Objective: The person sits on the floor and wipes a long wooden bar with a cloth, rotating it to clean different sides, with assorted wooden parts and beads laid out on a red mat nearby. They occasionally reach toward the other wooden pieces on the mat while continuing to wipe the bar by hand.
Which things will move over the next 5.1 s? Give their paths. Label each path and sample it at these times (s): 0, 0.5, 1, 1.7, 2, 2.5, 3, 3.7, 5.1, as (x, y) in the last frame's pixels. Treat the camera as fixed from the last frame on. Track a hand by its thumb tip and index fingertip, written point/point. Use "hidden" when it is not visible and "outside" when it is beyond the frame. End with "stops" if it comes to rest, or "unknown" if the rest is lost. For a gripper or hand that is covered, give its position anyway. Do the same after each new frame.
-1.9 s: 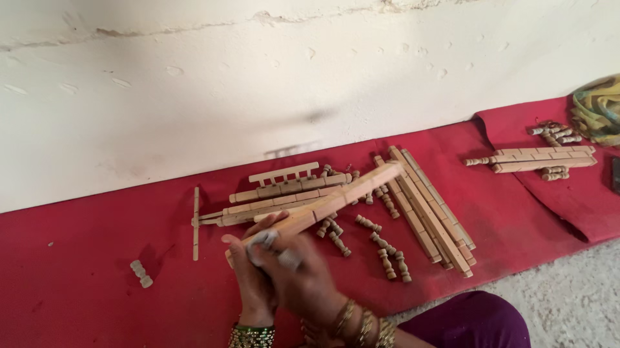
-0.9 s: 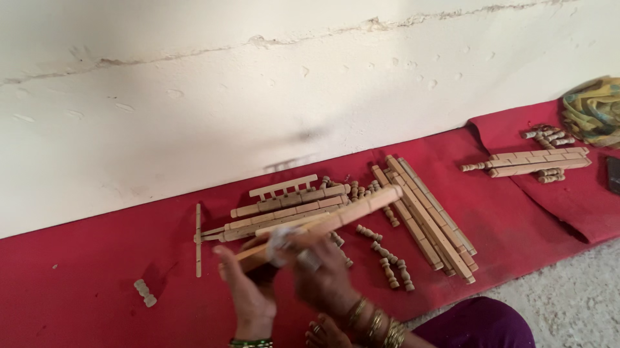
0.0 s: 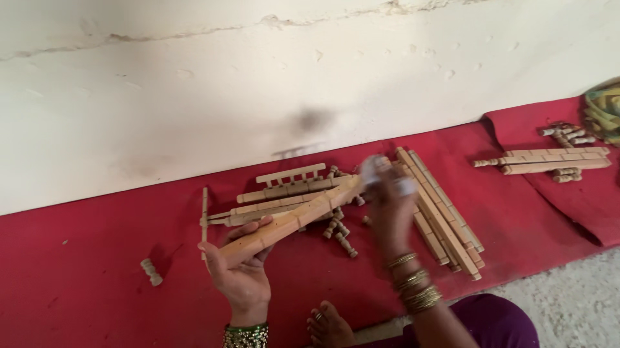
long grooved wooden bar: (298, 218) (305, 208) (320, 208) (321, 214) (308, 211) (323, 212) (304, 207) (311, 202) (323, 208)
small grey wiping cloth: (378, 171) (392, 165) (294, 222) (284, 230) (396, 170) (400, 182) (392, 184) (403, 178) (281, 254)
left hand: (200, 246)/(252, 226) (211, 230)/(252, 217) (227, 241)/(264, 225) (224, 238)/(262, 218) (201, 236)/(242, 216) (194, 231)/(240, 216) (187, 236)/(229, 218) (229, 225)/(244, 221) (249, 226)/(271, 222)
right hand: (377, 174)/(373, 171) (389, 171)/(388, 163) (296, 233)/(293, 216) (292, 242)/(282, 232) (392, 168)/(386, 167) (422, 174)/(404, 170) (404, 175)/(395, 173) (401, 179)/(400, 158) (286, 250)/(279, 241)

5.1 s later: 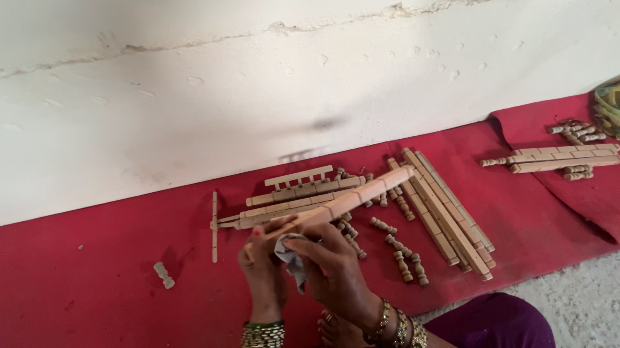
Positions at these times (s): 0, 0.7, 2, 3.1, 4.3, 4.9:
long grooved wooden bar: (331, 210) (352, 211) (336, 207) (322, 215) (332, 211) (329, 219)
small grey wiping cloth: (291, 255) (329, 245) (321, 213) (318, 216) (420, 185) (308, 222)
left hand: (258, 229)/(280, 225) (236, 230)/(269, 224) (264, 239)/(291, 220) (238, 233)/(268, 225) (247, 224)/(265, 222) (249, 231)/(272, 226)
right hand: (295, 251)/(289, 242) (323, 228)/(319, 230) (321, 227)/(313, 217) (334, 219)/(317, 209) (421, 189)/(412, 180) (312, 234)/(296, 219)

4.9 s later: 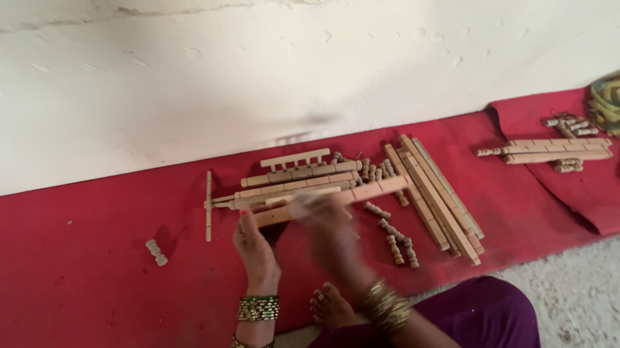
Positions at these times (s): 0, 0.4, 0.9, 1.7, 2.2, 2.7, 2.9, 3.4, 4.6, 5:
long grooved wooden bar: (325, 202) (310, 196) (339, 206) (329, 195) (315, 208) (294, 196) (310, 197) (315, 203) (325, 199) (318, 206)
small grey wiping cloth: (304, 204) (361, 175) (280, 222) (405, 175) (400, 175) (367, 160) (357, 178) (353, 180) (263, 238) (383, 169)
left hand: (244, 211)/(267, 207) (220, 214)/(245, 211) (259, 217)/(286, 215) (233, 206)/(262, 207) (233, 221)/(263, 219) (212, 224)/(236, 219) (240, 220)/(264, 216) (245, 231)/(270, 219) (237, 234)/(281, 216) (249, 228)/(274, 218)
right hand: (308, 216)/(292, 200) (364, 179)/(351, 170) (284, 232)/(277, 222) (411, 180)/(403, 178) (404, 183)/(397, 171) (368, 165)/(370, 146) (366, 183)/(360, 167) (356, 183)/(348, 178) (277, 254)/(265, 235) (385, 172)/(383, 157)

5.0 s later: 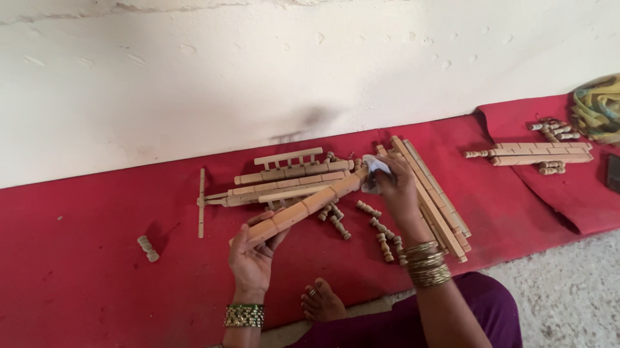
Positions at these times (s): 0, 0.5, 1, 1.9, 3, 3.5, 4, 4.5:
long grooved wooden bar: (310, 204) (308, 202) (317, 215) (300, 203) (309, 201) (296, 199) (312, 200) (321, 197)
small grey wiping cloth: (375, 169) (371, 174) (268, 217) (316, 188) (342, 174) (329, 171) (392, 171) (250, 225)
left hand: (242, 225)/(267, 216) (227, 221)/(259, 213) (222, 220)/(253, 217) (209, 223)/(250, 214) (215, 225)/(257, 213) (199, 227)/(247, 215) (228, 212)/(254, 212) (228, 220)/(260, 215)
right hand: (376, 171)/(375, 157) (372, 176)/(371, 166) (281, 224)/(266, 216) (322, 196)/(310, 196) (357, 178)/(338, 170) (338, 178)/(331, 168) (391, 175)/(387, 167) (257, 238)/(247, 224)

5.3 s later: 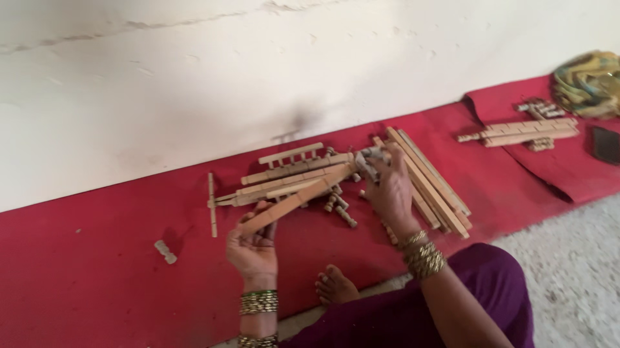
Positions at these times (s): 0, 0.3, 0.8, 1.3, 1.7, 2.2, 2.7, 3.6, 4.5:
small grey wiping cloth: (368, 162) (259, 221) (364, 158) (296, 191) (271, 208) (368, 150) (379, 151) (378, 153) (282, 209)
left hand: (235, 223)/(248, 211) (234, 219)/(264, 203) (219, 224)/(247, 209) (204, 234)/(236, 212) (218, 229)/(248, 209) (218, 226)/(246, 213) (238, 215)/(255, 210) (241, 215)/(266, 202) (236, 220)/(265, 206)
right hand: (372, 173)/(363, 159) (272, 241)/(256, 226) (365, 160)/(360, 153) (304, 195)/(299, 194) (282, 225)/(271, 215) (372, 158)/(362, 150) (381, 163)/(375, 158) (376, 158)/(374, 148) (290, 213)/(284, 202)

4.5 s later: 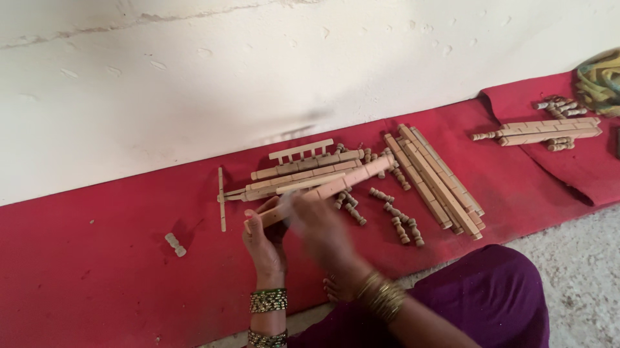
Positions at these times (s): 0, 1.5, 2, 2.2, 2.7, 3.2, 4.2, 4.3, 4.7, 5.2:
long grooved wooden bar: (322, 193) (329, 194) (314, 201) (315, 199) (309, 169) (304, 170) stops
small grey wiping cloth: (292, 205) (269, 223) (360, 184) (335, 194) (320, 168) (369, 164) (414, 188) (402, 172) (359, 201) (361, 202)
long grooved wooden bar: (418, 182) (418, 182) (418, 182) (418, 182) (418, 182) (418, 182) (409, 147) (380, 139) (327, 198) (324, 203)
left hand: (246, 215)/(274, 201) (252, 218)/(277, 210) (234, 218)/(265, 214) (237, 218)/(265, 210) (217, 233)/(231, 221) (212, 231)/(225, 221) (229, 223)/(246, 215) (236, 216)/(248, 208) (265, 216)/(269, 200) (262, 217)/(275, 210)
right hand: (300, 209)/(293, 198) (278, 231)/(269, 222) (358, 190)/(352, 175) (339, 197)/(324, 178) (320, 171)/(301, 152) (371, 163)/(361, 146) (404, 174)/(407, 168) (397, 175)/(394, 163) (354, 193)/(347, 186) (356, 192)/(346, 179)

